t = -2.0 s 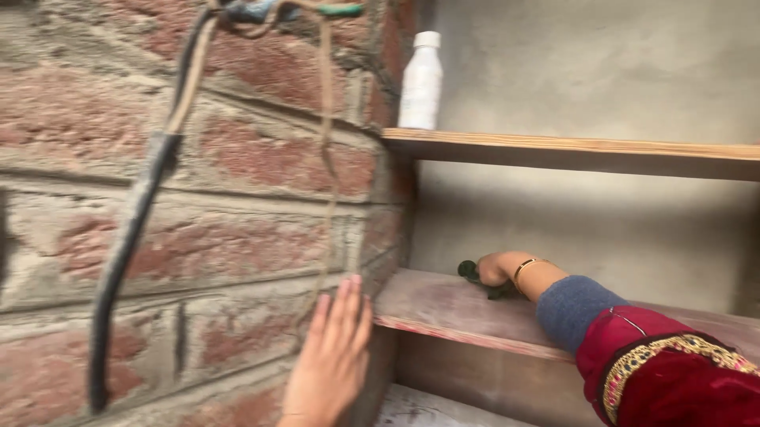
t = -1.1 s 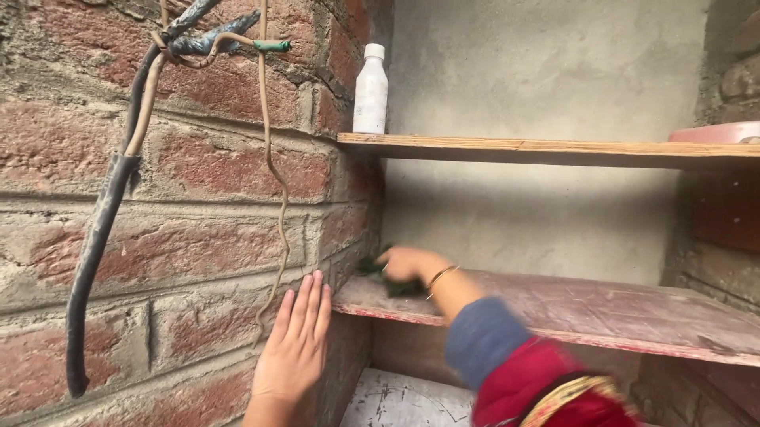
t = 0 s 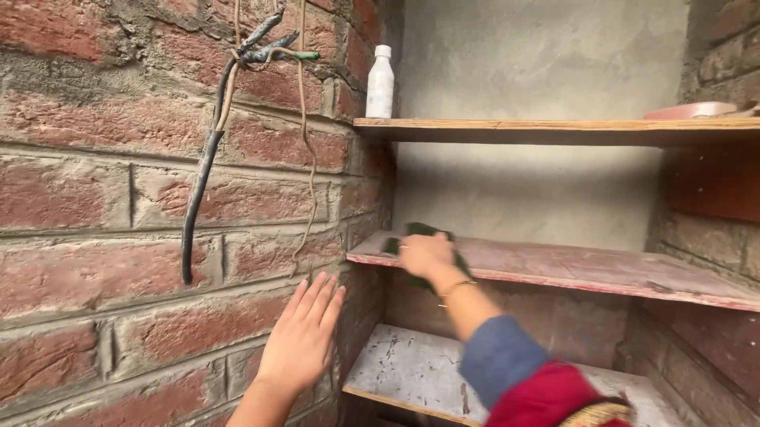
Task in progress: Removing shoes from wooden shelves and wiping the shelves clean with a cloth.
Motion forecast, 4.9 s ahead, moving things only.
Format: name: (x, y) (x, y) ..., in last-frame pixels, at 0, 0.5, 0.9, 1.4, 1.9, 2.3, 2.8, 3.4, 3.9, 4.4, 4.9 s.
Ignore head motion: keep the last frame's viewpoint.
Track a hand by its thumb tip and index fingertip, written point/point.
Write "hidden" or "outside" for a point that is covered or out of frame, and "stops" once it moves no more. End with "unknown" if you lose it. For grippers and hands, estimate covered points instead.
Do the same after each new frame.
dark green cloth: (423, 247) (441, 253) (546, 261) (407, 245) (573, 261) (426, 243) (627, 259) (661, 247) (676, 228) (602, 250) (654, 254)
left hand: (331, 332)/(341, 290) (373, 328)/(376, 291) (324, 340)/(325, 304) (404, 288)/(401, 259) (432, 269)/(416, 271) (425, 273)/(416, 272) (417, 266)/(413, 263) (426, 271)/(418, 265) (522, 282)/(523, 268) (604, 307)/(568, 296) (562, 293)/(555, 293)
right hand: (399, 251)/(391, 253) (463, 267)/(444, 262) (497, 262)/(498, 271) (429, 246)/(422, 250) (536, 259)/(524, 254) (423, 247)/(418, 239) (625, 261)/(636, 257) (667, 267)/(655, 265) (665, 235)/(619, 220) (603, 263)/(593, 255) (672, 265)/(666, 268)

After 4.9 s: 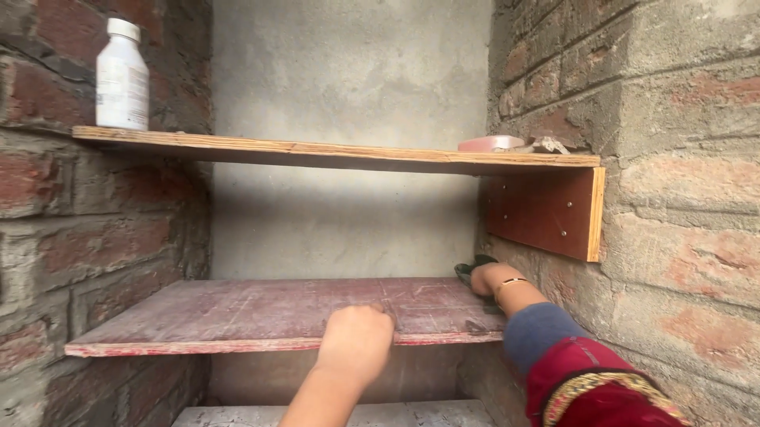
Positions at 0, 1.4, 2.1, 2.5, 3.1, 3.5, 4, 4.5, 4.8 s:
dark green cloth: (475, 274) (378, 276) (552, 330) outside outside outside outside outside outside
left hand: (389, 335)/(384, 334) (410, 337)/(401, 335) outside/(353, 397) outside outside outside outside outside outside
right hand: (488, 284)/(485, 285) (379, 306)/(355, 291) (561, 369)/(536, 334) outside outside outside outside outside outside

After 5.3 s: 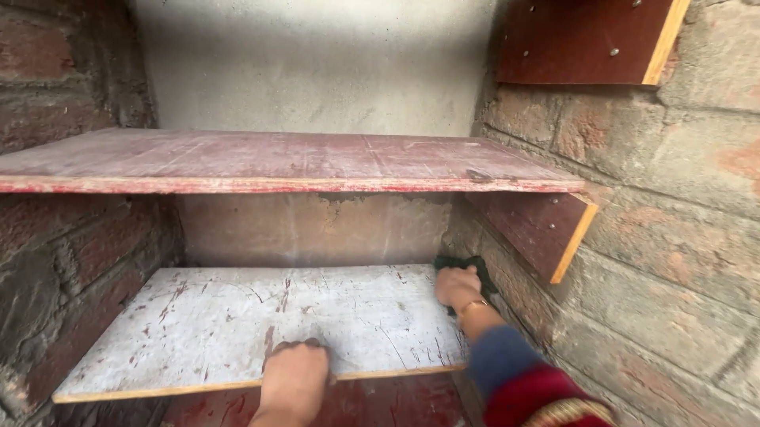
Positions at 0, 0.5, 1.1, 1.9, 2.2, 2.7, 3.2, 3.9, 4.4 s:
dark green cloth: (465, 272) (393, 259) (367, 285) (235, 331) (361, 308) (185, 328) (321, 273) (142, 331) (200, 316)
left hand: (324, 391)/(316, 386) (326, 391)/(314, 385) (318, 370)/(321, 365) outside/(207, 384) outside/(121, 413) outside/(89, 408) outside/(13, 379) outside/(37, 366) outside
right hand: (450, 287)/(447, 286) (415, 280)/(396, 257) (401, 303)/(374, 279) (237, 350)/(221, 326) (338, 321)/(342, 303) (203, 331)/(189, 299) (293, 285)/(300, 279) (132, 366)/(102, 343) (176, 346)/(158, 329)

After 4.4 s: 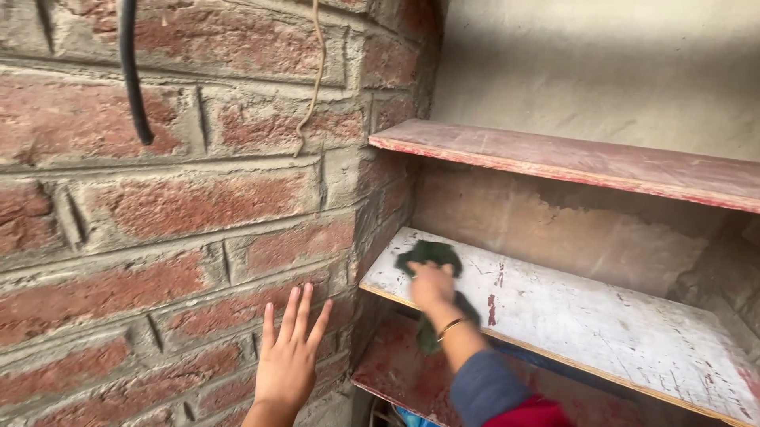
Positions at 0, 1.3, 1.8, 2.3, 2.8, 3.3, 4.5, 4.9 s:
dark green cloth: (430, 266) (461, 403) (524, 343) (520, 402) outside outside outside (564, 410)
left hand: (291, 355)/(330, 301) (328, 423)/(348, 368) outside/(348, 398) outside/(385, 395) outside/(464, 387) outside outside (502, 410)/(496, 396)
right hand: (412, 282)/(400, 265) (480, 408)/(468, 381) (537, 357)/(543, 341) (556, 387)/(560, 379) outside outside outside (612, 410)/(628, 366)

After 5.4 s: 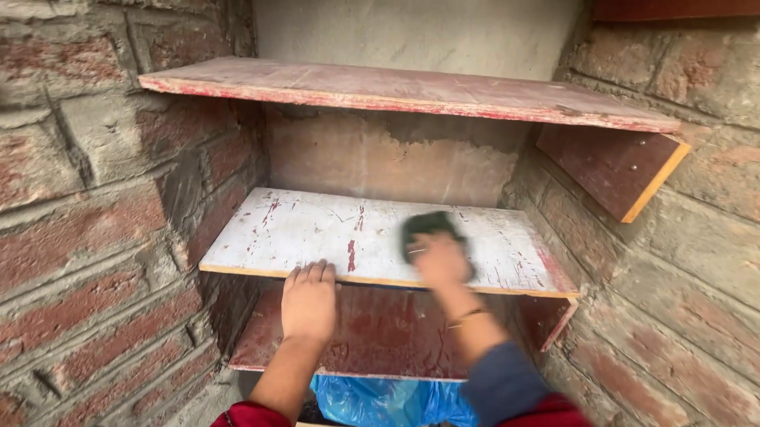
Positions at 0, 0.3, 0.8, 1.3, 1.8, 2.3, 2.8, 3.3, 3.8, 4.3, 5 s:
dark green cloth: (431, 237) (363, 243) (493, 228) (295, 219) (422, 218) (265, 244) (452, 261) (436, 262) (457, 258) (488, 342) (388, 334)
left hand: (337, 287)/(329, 269) (325, 279)/(326, 268) (310, 286)/(322, 276) (323, 289)/(326, 285) (260, 305)/(262, 271) (236, 336)/(232, 284) (284, 310)/(305, 268) (292, 324)/(301, 276) (295, 328)/(297, 275) (340, 371)/(355, 314) (315, 401)/(316, 354)
right hand: (405, 257)/(399, 240) (361, 273)/(353, 257) (499, 236)/(487, 217) (298, 242)/(279, 230) (412, 216)/(407, 217) (264, 273)/(247, 260) (448, 272)/(456, 269) (407, 282)/(391, 274) (472, 277)/(460, 273) (496, 367)/(491, 346) (414, 350)/(416, 358)

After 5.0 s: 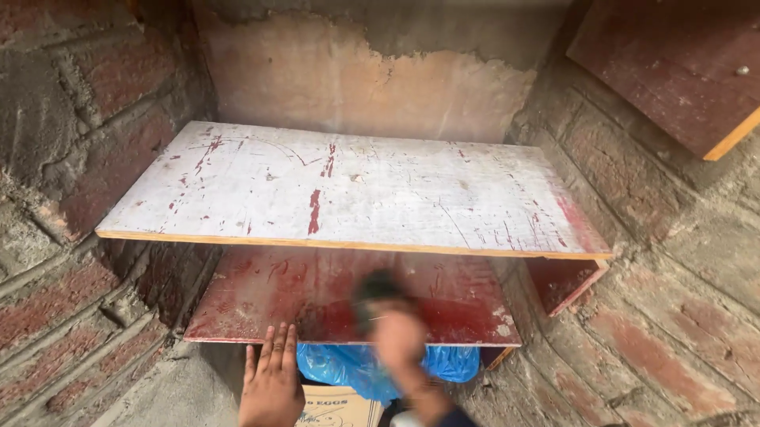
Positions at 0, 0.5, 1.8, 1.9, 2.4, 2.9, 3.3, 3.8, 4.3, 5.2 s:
dark green cloth: (379, 297) (350, 303) (437, 288) (389, 287) (326, 278) (275, 266) (231, 327) (211, 332) (329, 314) (325, 310)
left hand: (296, 376)/(293, 327) (292, 385)/(290, 336) (284, 397)/(287, 343) (287, 400)/(286, 344) outside/(204, 387) (215, 424)/(200, 391) (219, 421)/(202, 375) outside/(190, 401) outside/(198, 414) outside/(232, 391)
right hand: (409, 313)/(411, 322) (341, 330)/(329, 314) (430, 270)/(443, 261) (375, 272)/(386, 268) (306, 275)/(300, 263) (277, 255)/(271, 252) (251, 304)/(231, 307) (235, 345)/(214, 339) (314, 338)/(307, 322) (303, 340)/(297, 325)

